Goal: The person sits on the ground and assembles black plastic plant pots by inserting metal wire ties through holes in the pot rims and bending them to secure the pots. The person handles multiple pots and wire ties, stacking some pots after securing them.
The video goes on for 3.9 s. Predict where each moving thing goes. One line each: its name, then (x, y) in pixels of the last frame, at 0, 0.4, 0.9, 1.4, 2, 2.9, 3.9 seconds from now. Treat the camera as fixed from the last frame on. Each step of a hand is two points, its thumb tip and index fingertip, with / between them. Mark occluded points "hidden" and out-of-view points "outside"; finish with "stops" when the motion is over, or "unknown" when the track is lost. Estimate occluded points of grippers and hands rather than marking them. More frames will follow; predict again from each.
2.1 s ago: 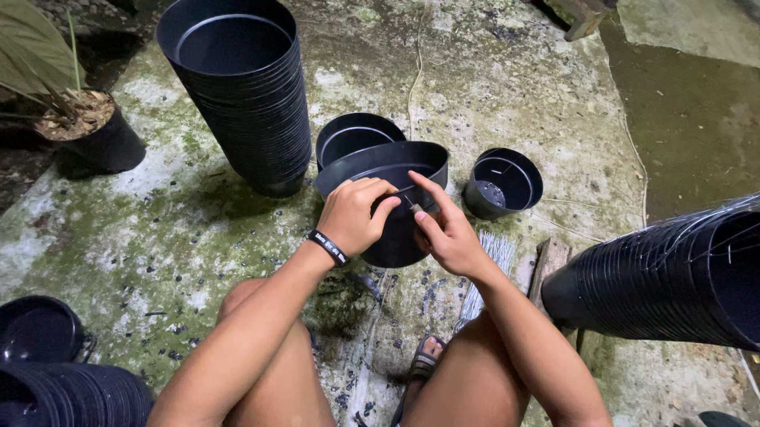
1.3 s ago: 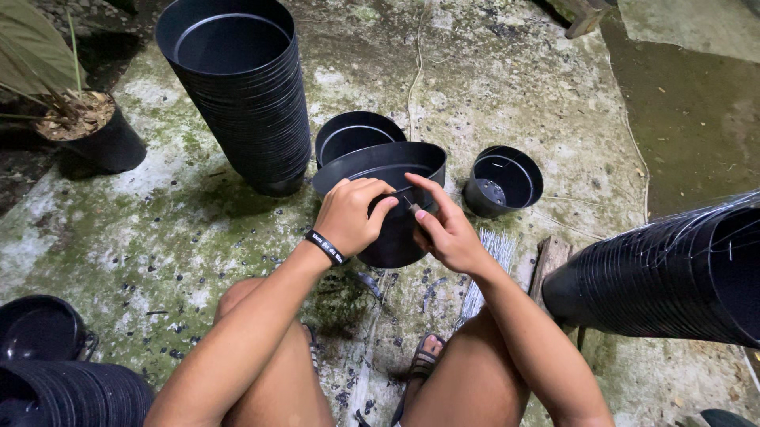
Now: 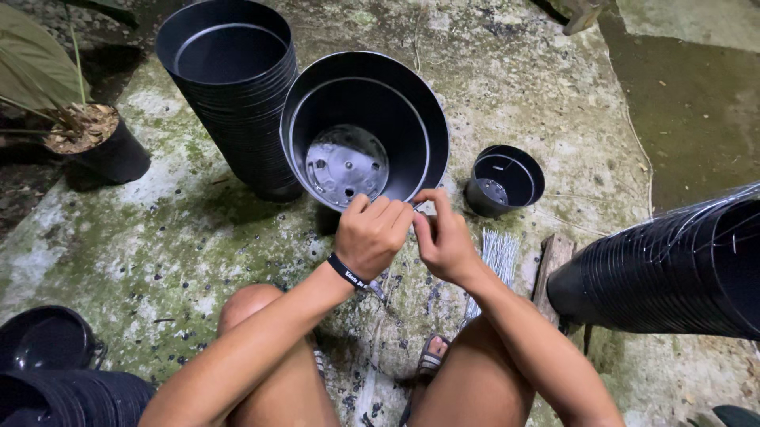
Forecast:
black plastic plant pot: (363, 134) (363, 142) (360, 135) (360, 141) (358, 143) (386, 205) (361, 148)
left hand: (403, 219)/(400, 217) (402, 215)/(397, 215) (393, 203)/(390, 203) (397, 217)/(396, 215) (398, 203)/(398, 200) (396, 204)/(392, 197) (401, 221)/(396, 225)
right hand: (417, 219)/(419, 201) (415, 214)/(421, 191) (415, 210)/(412, 209) (410, 218)/(415, 196) (414, 208)/(427, 183) (419, 219)/(420, 178) (411, 217)/(411, 202)

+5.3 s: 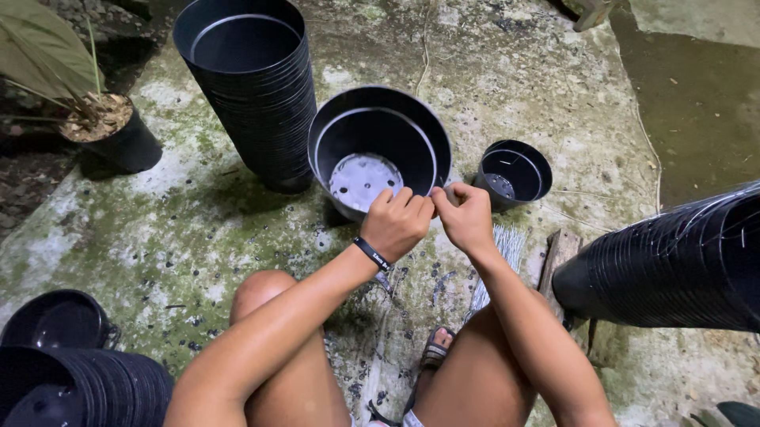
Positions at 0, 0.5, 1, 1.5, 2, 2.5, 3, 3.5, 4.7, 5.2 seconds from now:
black plastic plant pot: (379, 154) (423, 217) (410, 211) (382, 173) (391, 193) (395, 200) (394, 193) (394, 190) (386, 178) (378, 145)
small pointed hand tool: (449, 195) (499, 196) (470, 207) (438, 220) (444, 209) (439, 212) (436, 210) (435, 210) (423, 203) (427, 203)
left hand: (428, 207)/(419, 212) (380, 288)/(386, 247) (405, 249)/(407, 249) (410, 224)/(413, 222) (409, 223)/(398, 212) (403, 212)/(394, 198) (404, 212)/(398, 200) (405, 213)/(397, 201) (412, 208)/(402, 206) (408, 208)/(403, 213)
right hand: (433, 186)/(439, 208) (488, 198)/(507, 209) (520, 168)/(515, 166) (427, 228)/(425, 204) (430, 210)/(436, 200) (430, 209)/(429, 180) (429, 209)/(430, 184) (428, 210)/(430, 182) (420, 211)/(426, 194) (420, 209)/(425, 196)

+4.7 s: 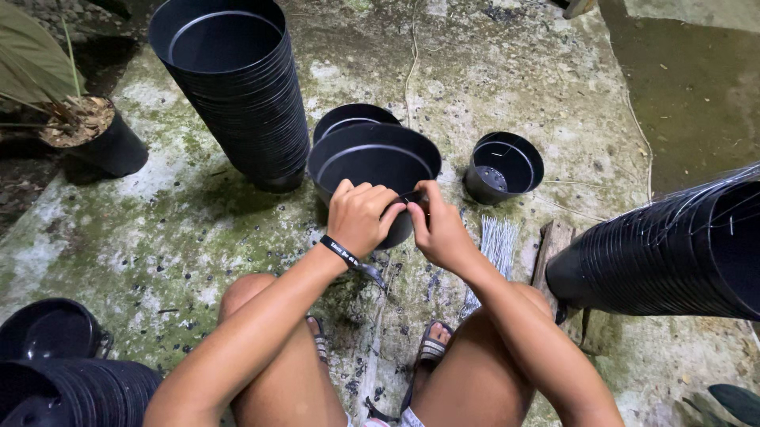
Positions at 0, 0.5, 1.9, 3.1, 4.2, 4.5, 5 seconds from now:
black plastic plant pot: (375, 176) (365, 142) (332, 127) (411, 151) (375, 175) stops
small pointed hand tool: (414, 199) (418, 199) (440, 192) hidden (411, 214) stops
left hand: (403, 205)/(393, 203) (399, 205)/(394, 211) (382, 168)/(373, 173) (389, 202)/(395, 204) (394, 216)/(387, 191) stops
right hand: (411, 207)/(417, 190) (411, 205)/(416, 192) (437, 193)/(433, 187) (513, 162)/(507, 146) (406, 215)/(411, 179) stops

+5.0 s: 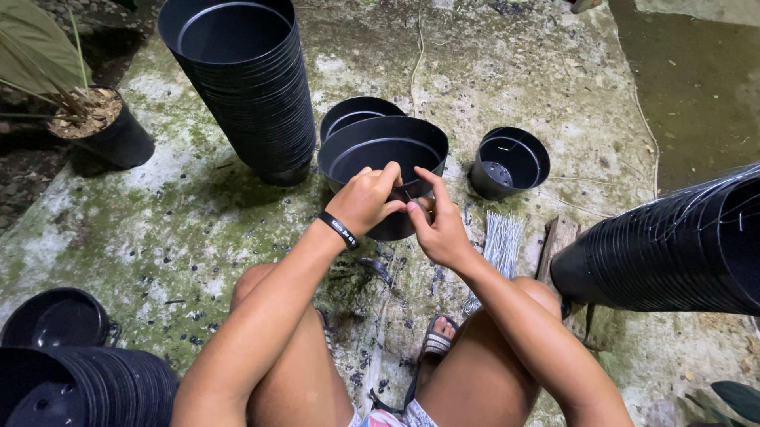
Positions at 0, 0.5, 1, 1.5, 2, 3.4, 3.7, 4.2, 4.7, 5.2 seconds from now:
black plastic plant pot: (384, 170) (383, 169) (383, 169) (383, 165) (382, 165) (382, 170) (376, 158) (379, 115) (387, 106) (374, 104)
small pointed hand tool: (417, 204) (417, 204) (418, 203) (418, 203) (417, 203) (419, 202) (417, 196) (423, 192) (430, 194) (421, 186)
left hand: (403, 206)/(395, 181) (403, 205)/(395, 182) (403, 205)/(396, 181) (403, 204)/(396, 183) (401, 205)/(395, 182) (402, 206)/(394, 180) (402, 203)/(393, 189) (405, 196)/(404, 196) (408, 190)/(404, 191) (409, 184)/(401, 186)
right hand: (411, 205)/(416, 171) (413, 203)/(416, 172) (413, 203)/(416, 172) (411, 204)/(416, 173) (411, 204)/(415, 174) (411, 202)/(413, 175) (410, 202)/(414, 176) (415, 196)/(425, 176) (416, 194)/(428, 174) (426, 182)/(412, 196)

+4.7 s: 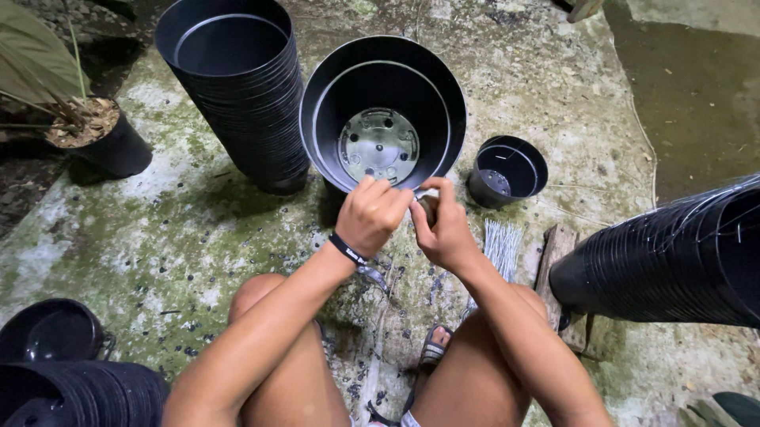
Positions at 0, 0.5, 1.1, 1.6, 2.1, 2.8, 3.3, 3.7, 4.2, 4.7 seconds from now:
black plastic plant pot: (382, 116) (369, 115) (369, 107) (441, 211) (411, 267) (398, 294) (395, 300) stops
small pointed hand tool: (426, 204) (417, 196) (455, 221) hidden hidden hidden hidden hidden hidden hidden
metal wire hanger with hook: hidden hidden hidden hidden hidden hidden hidden (524, 195) (433, 141) (429, 133)
left hand: (405, 201)/(400, 203) (405, 195)/(397, 198) (394, 181)/(394, 184) (431, 264)/(441, 253) (399, 315)/(404, 312) (399, 352)/(394, 338) (416, 334)/(410, 320) (480, 228)/(488, 194) (433, 123)/(442, 135) (326, 84)/(315, 70)
right hand: (412, 205)/(424, 185) (422, 193)/(408, 206) (446, 225)/(460, 215) (543, 306)/(544, 305) (544, 319)/(547, 323) (491, 316)/(501, 303) (518, 304)/(521, 302) (530, 192)/(528, 202) (431, 183)/(420, 169) (435, 157)/(429, 172)

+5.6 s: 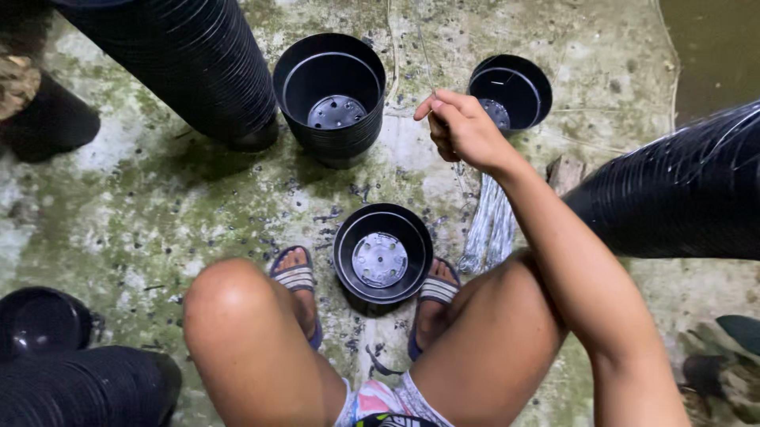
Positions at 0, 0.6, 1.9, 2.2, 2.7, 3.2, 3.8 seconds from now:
metal wire hanger with hook: (426, 77) hidden (303, 79) stops
left hand: (175, 43)/(130, 4) (300, 66)/(233, 6) outside outside outside outside outside
right hand: (434, 101)/(422, 117) (423, 131)/(413, 146) (393, 176)/(390, 193) (391, 179)/(381, 192) (389, 172)/(379, 186) stops

